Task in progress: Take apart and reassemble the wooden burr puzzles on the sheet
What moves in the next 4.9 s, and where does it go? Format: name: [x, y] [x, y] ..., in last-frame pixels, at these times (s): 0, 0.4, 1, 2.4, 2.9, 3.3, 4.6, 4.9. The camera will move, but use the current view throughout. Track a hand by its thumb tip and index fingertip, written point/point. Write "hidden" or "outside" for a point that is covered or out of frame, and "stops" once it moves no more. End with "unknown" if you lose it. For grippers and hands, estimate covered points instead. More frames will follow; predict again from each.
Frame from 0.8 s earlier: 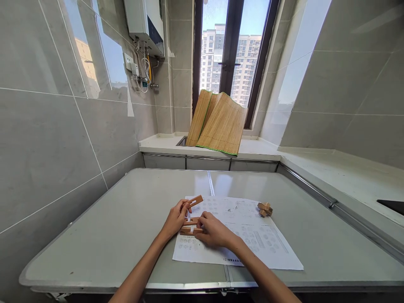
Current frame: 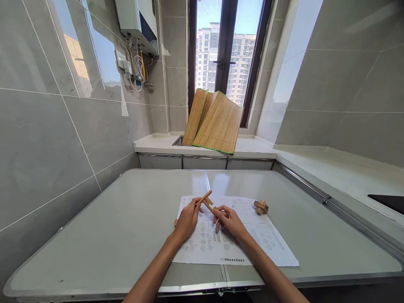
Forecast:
reddish-brown notched wooden slat: [204, 198] [208, 203] [212, 205] [222, 205] [218, 208] [218, 208] [212, 215] [214, 214]
reddish-brown notched wooden slat: [210, 208] [213, 211] [212, 206] [221, 199] [216, 202] [216, 202] hidden hidden
reddish-brown notched wooden slat: [176, 223] [176, 223] [176, 223] [193, 220] [193, 217] [193, 214] [212, 215] [213, 214]
left hand: [200, 205]/[204, 200] [202, 211]/[205, 207] [206, 215]/[208, 215] [195, 222]/[192, 213] [192, 221]/[188, 217] [192, 210]/[189, 208] [212, 200]/[210, 208] [208, 201]/[211, 204]
right hand: [215, 210]/[217, 216] [216, 210]/[217, 217] [216, 211]/[217, 216] [219, 209]/[216, 211] [216, 213]/[215, 215] [216, 212]/[215, 215] [213, 218]/[211, 220] [214, 216]/[211, 217]

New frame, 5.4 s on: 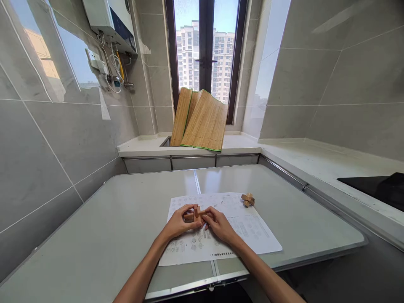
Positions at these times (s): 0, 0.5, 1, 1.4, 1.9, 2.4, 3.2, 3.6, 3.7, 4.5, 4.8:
reddish-brown notched wooden slat: [194, 215] [193, 212] [230, 196] stops
reddish-brown notched wooden slat: [197, 213] [195, 210] [226, 194] stops
left hand: [201, 223]/[200, 207] [198, 221]/[197, 204] [191, 208]/[190, 203] [190, 209]/[190, 207] [190, 215]/[190, 217] [195, 221]/[196, 222] stops
right hand: [203, 215]/[202, 218] [205, 211]/[204, 214] [229, 197]/[229, 201] [232, 197]/[232, 199] [209, 210]/[209, 212] [209, 212]/[207, 214] stops

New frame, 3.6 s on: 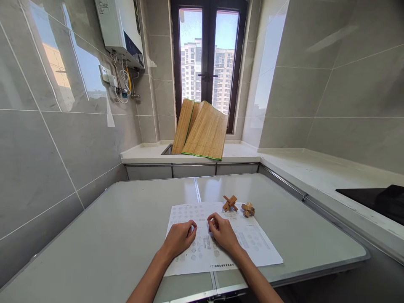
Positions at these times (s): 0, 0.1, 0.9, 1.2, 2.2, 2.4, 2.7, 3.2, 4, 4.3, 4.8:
light wooden burr puzzle: [248, 210] [248, 210] [248, 210] [248, 210] [248, 210] [248, 210] [249, 208] [249, 208] [212, 216] [195, 222] [196, 228]
left hand: [195, 230]/[196, 232] [195, 230]/[196, 232] [195, 230]/[196, 232] [195, 230]/[196, 232] [195, 230]/[196, 231] [194, 230]/[196, 232] [194, 230]/[196, 232] [195, 230]/[196, 232] [199, 231]/[197, 224] [201, 232]/[200, 217] [204, 240]/[204, 222]
right hand: [209, 222]/[208, 224] [209, 222]/[208, 224] [209, 222]/[208, 224] [210, 222]/[208, 224] [224, 210]/[224, 212] [233, 208]/[235, 208] [246, 206]/[249, 204] [249, 208]/[251, 209] [217, 217]/[220, 216] [203, 227]/[206, 223] [202, 232]/[199, 235]

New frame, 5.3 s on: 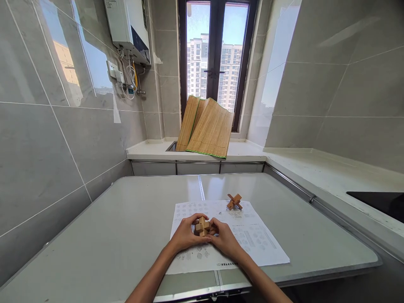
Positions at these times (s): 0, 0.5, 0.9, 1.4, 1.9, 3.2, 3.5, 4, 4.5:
light wooden burr puzzle: [202, 226] [203, 225] [200, 222] [199, 222] [189, 221] [190, 225] [183, 211] [182, 209] [180, 209]
left hand: [211, 240]/[209, 221] [210, 237]/[208, 215] [209, 231]/[206, 212] [206, 225]/[203, 209] [194, 219]/[189, 207] [197, 234]/[192, 219] [191, 215]/[182, 207] [188, 210]/[179, 205] [191, 214]/[191, 206]
right hand: [207, 237]/[210, 232] [208, 236]/[205, 220] [207, 229]/[206, 226] [205, 231]/[205, 232] [207, 230]/[206, 227] [208, 231]/[205, 232] [211, 229]/[207, 230] stops

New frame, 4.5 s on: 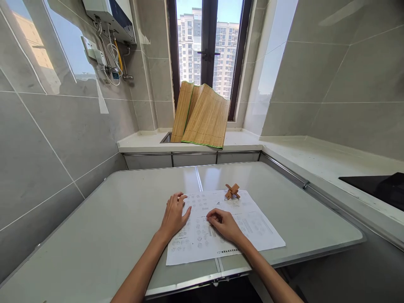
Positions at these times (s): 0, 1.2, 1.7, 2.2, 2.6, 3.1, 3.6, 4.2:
reddish-brown notched wooden slat: [232, 192] [232, 192] [232, 192] [232, 192] [233, 193] [211, 217] [208, 239] [207, 241]
reddish-brown notched wooden slat: hidden hidden hidden hidden hidden [211, 213] [211, 232] [212, 236]
reddish-brown notched wooden slat: [230, 190] [230, 190] [230, 190] [230, 188] [231, 189] [212, 223] [211, 243] [212, 246]
left hand: [189, 207]/[188, 199] [194, 216]/[196, 216] [194, 215]/[196, 216] [194, 215]/[196, 216] [194, 215]/[195, 216] [213, 236]/[208, 206] [213, 258]/[210, 227] [213, 261]/[209, 228]
right hand: [209, 218]/[208, 219] [212, 218]/[208, 219] [216, 209]/[214, 208] [234, 193]/[234, 191] [234, 191]/[235, 193] [222, 213]/[218, 214] [219, 232]/[214, 235] [218, 232]/[213, 233]

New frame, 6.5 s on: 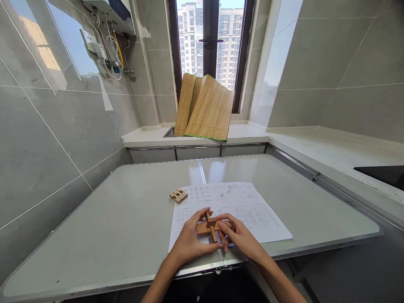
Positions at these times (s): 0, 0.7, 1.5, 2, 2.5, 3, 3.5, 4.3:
reddish-brown notched wooden slat: [207, 228] [207, 227] [201, 218] [208, 216] [209, 202] [219, 200] [226, 193] [221, 205]
reddish-brown notched wooden slat: [212, 231] [212, 237] [208, 213] [210, 208] [211, 204] [212, 199] [207, 203] [200, 208]
left hand: [220, 248]/[213, 210] [219, 253]/[210, 211] [200, 215]/[202, 208] [208, 213]/[208, 206] [213, 208]/[212, 200] [217, 204]/[220, 198] [214, 200]/[217, 199] [201, 211]/[200, 215]
right hand: [220, 222]/[214, 222] [217, 220]/[213, 220] [223, 216]/[222, 216] [221, 219]/[217, 208] [213, 214]/[206, 205] [218, 205]/[210, 196] [220, 200]/[207, 198] [223, 207]/[222, 214]

